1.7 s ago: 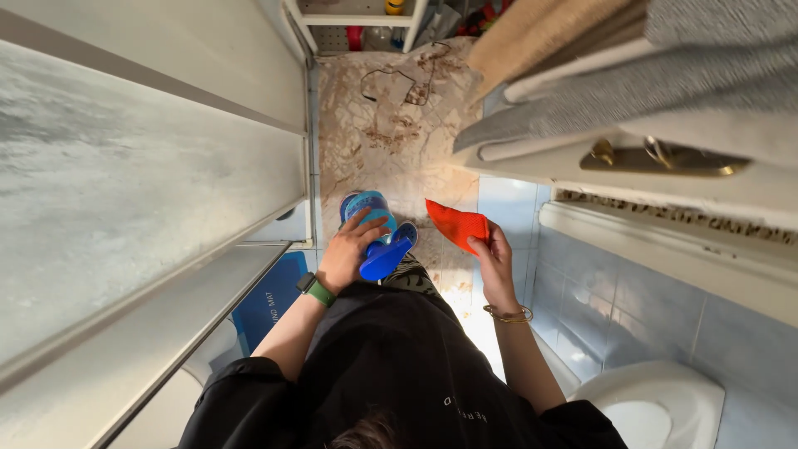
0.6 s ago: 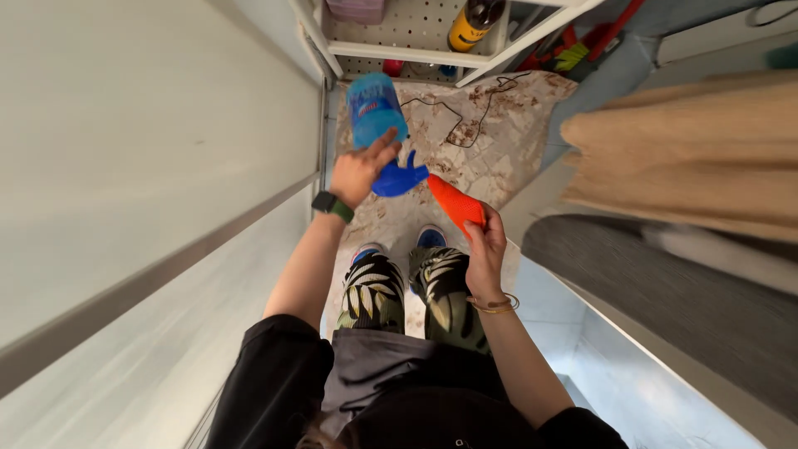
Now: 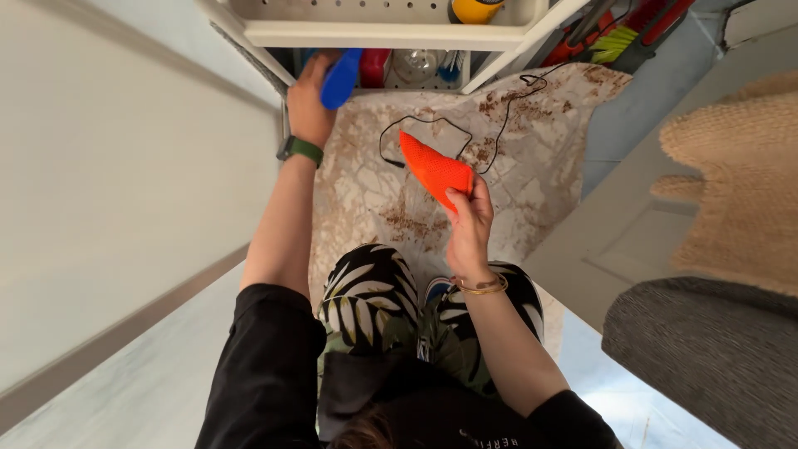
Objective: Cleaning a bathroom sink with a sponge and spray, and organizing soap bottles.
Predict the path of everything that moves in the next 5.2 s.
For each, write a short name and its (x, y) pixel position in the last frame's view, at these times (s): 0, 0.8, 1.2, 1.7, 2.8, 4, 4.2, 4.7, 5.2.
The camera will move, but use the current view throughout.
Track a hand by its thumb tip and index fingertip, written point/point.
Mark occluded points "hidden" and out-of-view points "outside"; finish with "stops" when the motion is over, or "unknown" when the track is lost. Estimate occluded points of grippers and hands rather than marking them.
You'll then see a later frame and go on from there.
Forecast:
blue spray bottle: (327, 70) (328, 43) stops
orange sponge: (436, 171) (420, 154) (337, 69) (368, 42) stops
left hand: (338, 76)/(339, 58) (375, 101)/(365, 90) (339, 98)/(326, 65) (377, 116)/(372, 97) unknown
right hand: (455, 191)/(458, 171) (448, 171)/(442, 151) (442, 156)/(435, 139) (453, 160)/(441, 148) unknown

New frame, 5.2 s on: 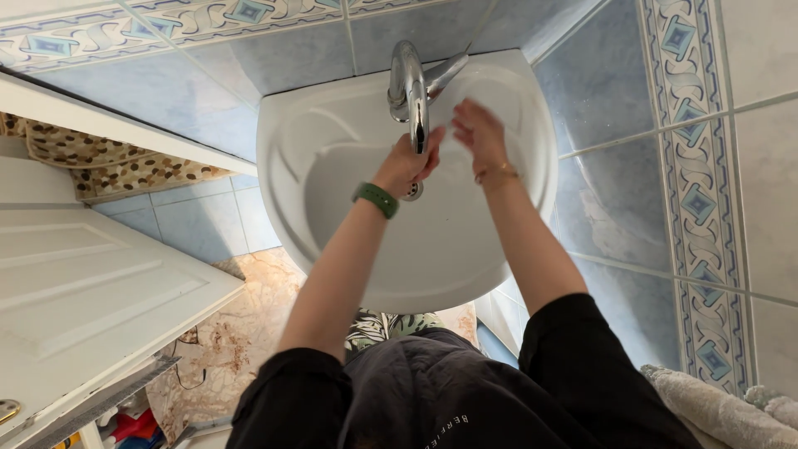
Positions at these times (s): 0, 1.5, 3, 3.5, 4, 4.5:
left hand: (433, 119)/(432, 147) (364, 155)/(376, 147) (412, 176)/(420, 159) (436, 178)/(442, 187) (355, 215)/(341, 223) (432, 317)/(417, 287)
right hand: (469, 105)/(463, 100) (457, 198)/(477, 177) (432, 199)/(423, 177) (513, 187)/(515, 164) (481, 260)/(491, 247) (425, 256)/(419, 244)

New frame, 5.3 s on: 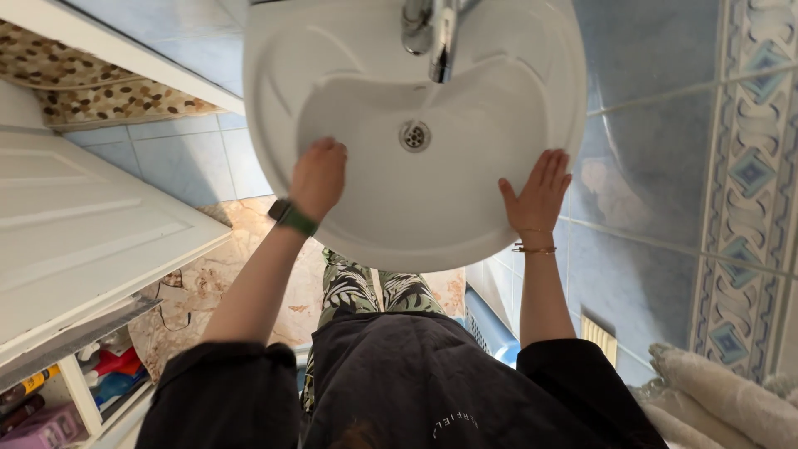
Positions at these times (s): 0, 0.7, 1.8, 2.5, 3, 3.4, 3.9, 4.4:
chrome faucet lever: (464, 6) (464, 6) outside outside stops
left hand: (345, 161)/(344, 157) (392, 71)/(389, 29) (390, 161)/(381, 145) (397, 182)/(396, 183) (446, 292)/(446, 276) (497, 424)/(506, 407) outside (564, 420)/(590, 409)
right hand: (498, 180)/(547, 151) (439, 57)/(456, 22) (485, 39)/outside (461, 173)/(449, 159) (455, 330)/(470, 305) (461, 433)/(481, 419) outside (566, 438)/(587, 447)

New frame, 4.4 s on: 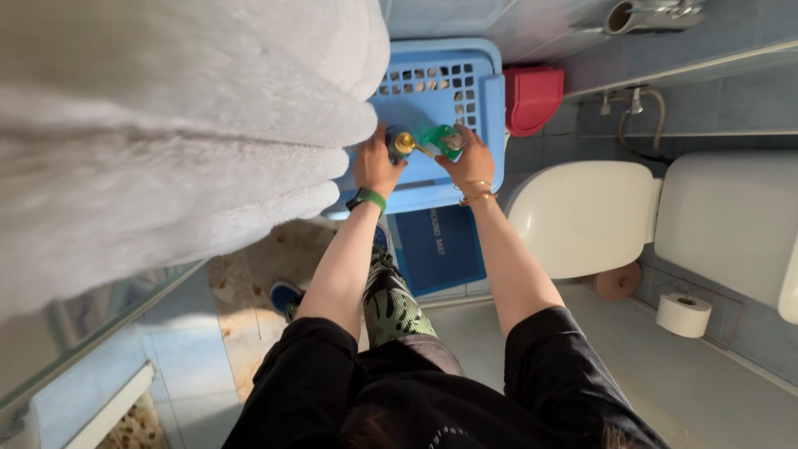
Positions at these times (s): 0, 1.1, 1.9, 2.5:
purple soap dispenser with gold pump: (398, 143) outside outside outside
green soap bottle: (443, 142) (280, 420) outside outside
left hand: (405, 161)/(386, 122) outside outside outside
right hand: (435, 156)/(457, 122) (277, 443)/(280, 415) outside outside

